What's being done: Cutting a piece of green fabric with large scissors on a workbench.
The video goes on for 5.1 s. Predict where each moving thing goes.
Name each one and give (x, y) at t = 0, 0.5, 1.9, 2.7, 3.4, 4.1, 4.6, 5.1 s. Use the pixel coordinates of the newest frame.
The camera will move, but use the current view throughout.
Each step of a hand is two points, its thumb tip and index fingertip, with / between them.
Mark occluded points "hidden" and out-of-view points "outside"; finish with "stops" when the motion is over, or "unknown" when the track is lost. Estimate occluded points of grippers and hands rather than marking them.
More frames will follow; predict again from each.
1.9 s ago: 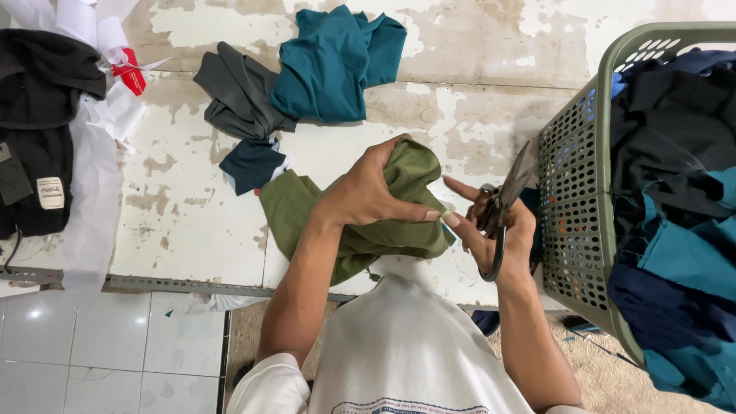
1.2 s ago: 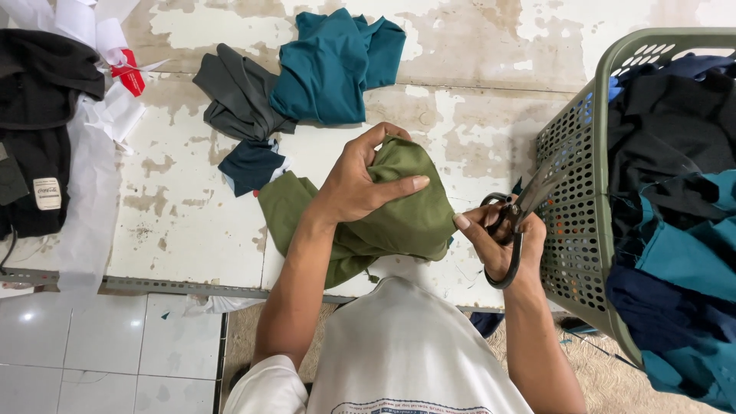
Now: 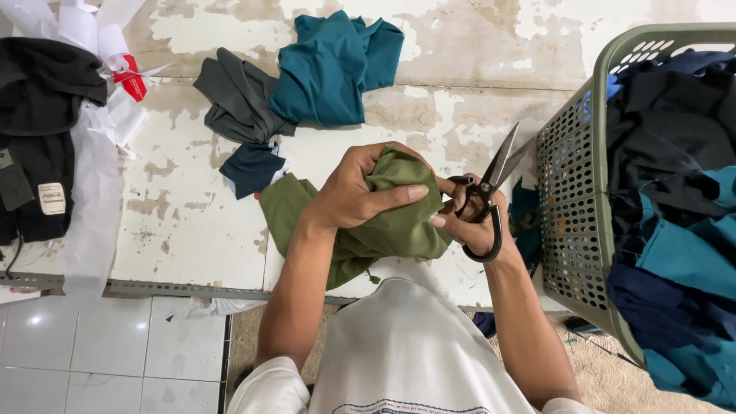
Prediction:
olive green fabric: (385, 227) (384, 224) (374, 237) (375, 236) (375, 237) (382, 230) (383, 221) (381, 220)
large black-handled scissors: (485, 191) (498, 190) (456, 249) (457, 250) (466, 247) (503, 207) (507, 206) (521, 195)
left hand: (422, 190)/(428, 167) (401, 150)/(416, 146) (426, 210)/(380, 218) (424, 208)/(383, 217) (423, 208)/(383, 216) (418, 205)/(403, 199) (415, 184)/(401, 198) (407, 189)/(401, 180)
right hand: (432, 215)/(461, 208) (439, 206)/(469, 207) (450, 262)/(449, 278) (446, 268)/(449, 281) (467, 264)/(449, 270) (444, 217)/(477, 216) (448, 215)/(479, 219) (458, 200)/(493, 202)

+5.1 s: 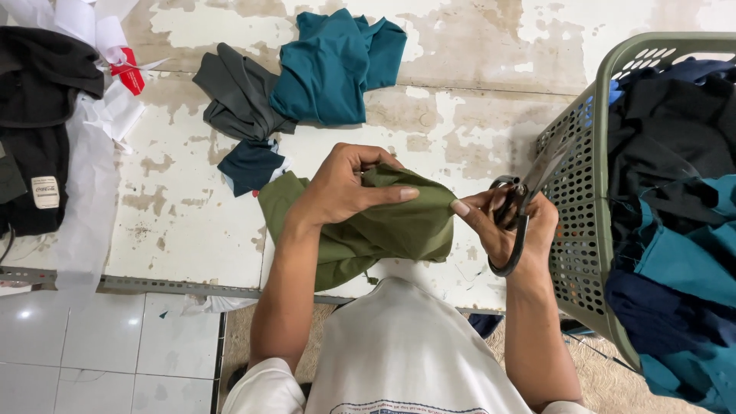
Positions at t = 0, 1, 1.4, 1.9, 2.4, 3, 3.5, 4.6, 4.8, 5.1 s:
large black-handled scissors: (523, 200) (520, 199) (518, 198) (534, 191) (547, 181) (504, 187) (445, 186) (498, 211) (481, 241) (465, 247)
left hand: (411, 191)/(405, 182) (409, 159)/(412, 162) (410, 160)/(420, 163) (407, 162)/(417, 165) (400, 161)/(411, 163) (379, 145)/(391, 150) (373, 160)/(388, 165) (419, 193)/(428, 157) (417, 192)/(424, 150) (423, 197)/(429, 149)
right hand: (461, 204)/(495, 206) (455, 213)/(488, 213) (455, 208)/(489, 209) (466, 196)/(495, 207) (477, 183)/(509, 196) (445, 199)/(476, 203) (403, 219)/(424, 209) (465, 209)/(474, 220) (460, 251)/(467, 247) (448, 260)/(464, 261)

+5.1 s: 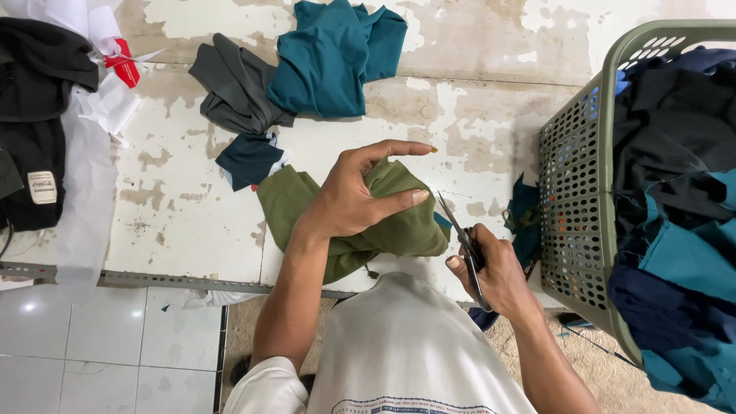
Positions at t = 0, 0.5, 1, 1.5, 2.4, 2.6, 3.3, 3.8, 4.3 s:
left hand: (423, 194)/(429, 144) (426, 196)/(430, 137) (426, 199)/(431, 131) (422, 197)/(429, 129) (425, 196)/(431, 129) (426, 196)/(432, 130) (429, 198)/(434, 132) (420, 191)/(439, 134) (420, 192)/(441, 137)
right hand: (449, 256)/(465, 256) (451, 253)/(456, 262) (451, 254)/(455, 268) (447, 260)/(455, 272) (444, 265)/(454, 276) (445, 263)/(455, 275) (457, 258)/(451, 260) (456, 256)/(451, 264) (452, 254)/(454, 267)

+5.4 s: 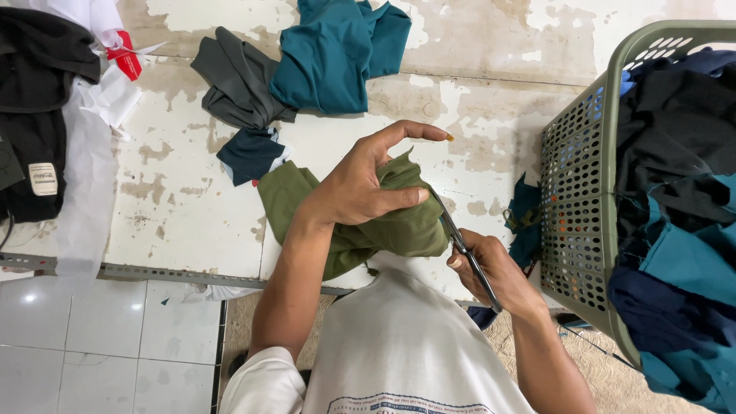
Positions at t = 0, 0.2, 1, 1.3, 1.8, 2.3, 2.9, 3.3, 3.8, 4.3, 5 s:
large black-handled scissors: (460, 244) (460, 243) (458, 242) (485, 223) (500, 204) (508, 208) (500, 196) (481, 216) (458, 236) stops
left hand: (424, 192)/(446, 144) (424, 192)/(446, 145) (424, 192)/(447, 148) (426, 194)/(449, 149) (425, 193)/(444, 154) (406, 177)/(407, 174) (424, 186)/(426, 189) (412, 176)/(410, 185) (420, 173)/(414, 184) stops
right hand: (447, 260)/(455, 273) (446, 261)/(455, 275) (446, 255)/(453, 270) (480, 235)/(460, 242) (441, 206)/(471, 218) (451, 209)/(481, 221) (461, 201)/(478, 213) (456, 236)/(463, 228) (456, 255)/(446, 256) (451, 245)/(452, 258) (450, 245)/(453, 260)

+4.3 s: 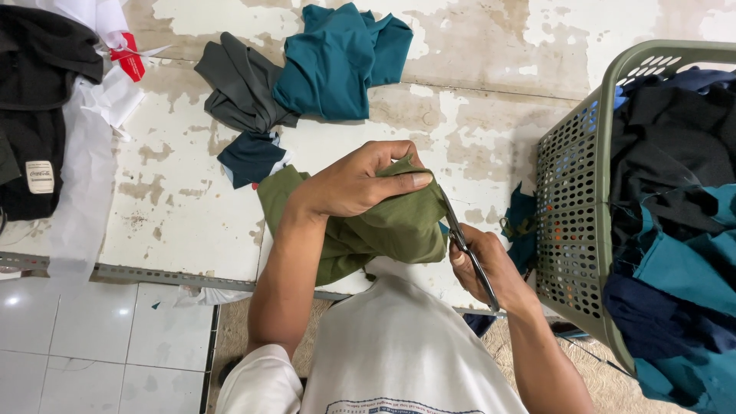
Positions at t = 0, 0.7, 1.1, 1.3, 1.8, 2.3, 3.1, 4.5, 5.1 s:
right hand: (452, 249)/(452, 262) (451, 250)/(453, 265) (450, 252)/(455, 265) (450, 252)/(454, 264) (447, 254)/(454, 266) (461, 255)/(453, 262) (449, 267)/(456, 251) (445, 241)/(454, 250) (444, 242)/(458, 253)

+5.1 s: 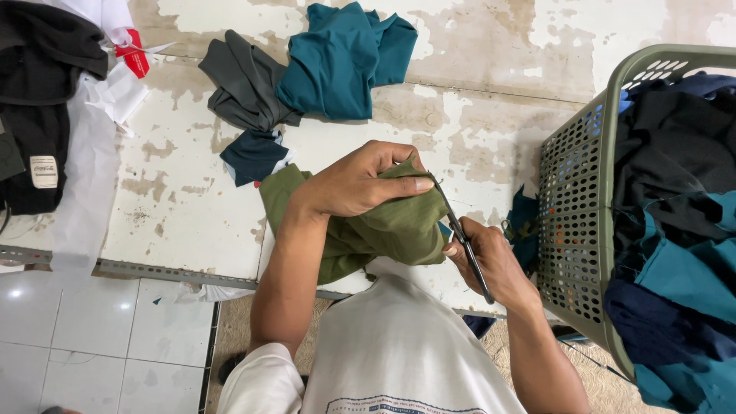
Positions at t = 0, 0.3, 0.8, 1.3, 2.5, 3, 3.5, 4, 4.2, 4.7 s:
large black-handled scissors: (459, 232) (459, 232) (459, 232) (459, 233) (462, 238) (464, 235) (463, 234) (463, 234) (463, 233) (502, 214)
left hand: (432, 182)/(418, 192) (432, 179)/(419, 191) (436, 179)/(420, 192) (433, 179)/(417, 192) (433, 184)/(422, 201) (422, 180)/(413, 196) (425, 178)/(408, 195) (424, 178)/(407, 195) (423, 177)/(409, 195) (430, 187)/(408, 205)
right hand: (445, 244)/(459, 255) (445, 244)/(459, 255) (445, 242)/(459, 255) (442, 243)/(455, 259) (457, 245)/(457, 262) (453, 243)/(462, 260) (454, 244)/(465, 260) (453, 244)/(466, 264) (453, 245)/(463, 263) (466, 230)/(461, 230)

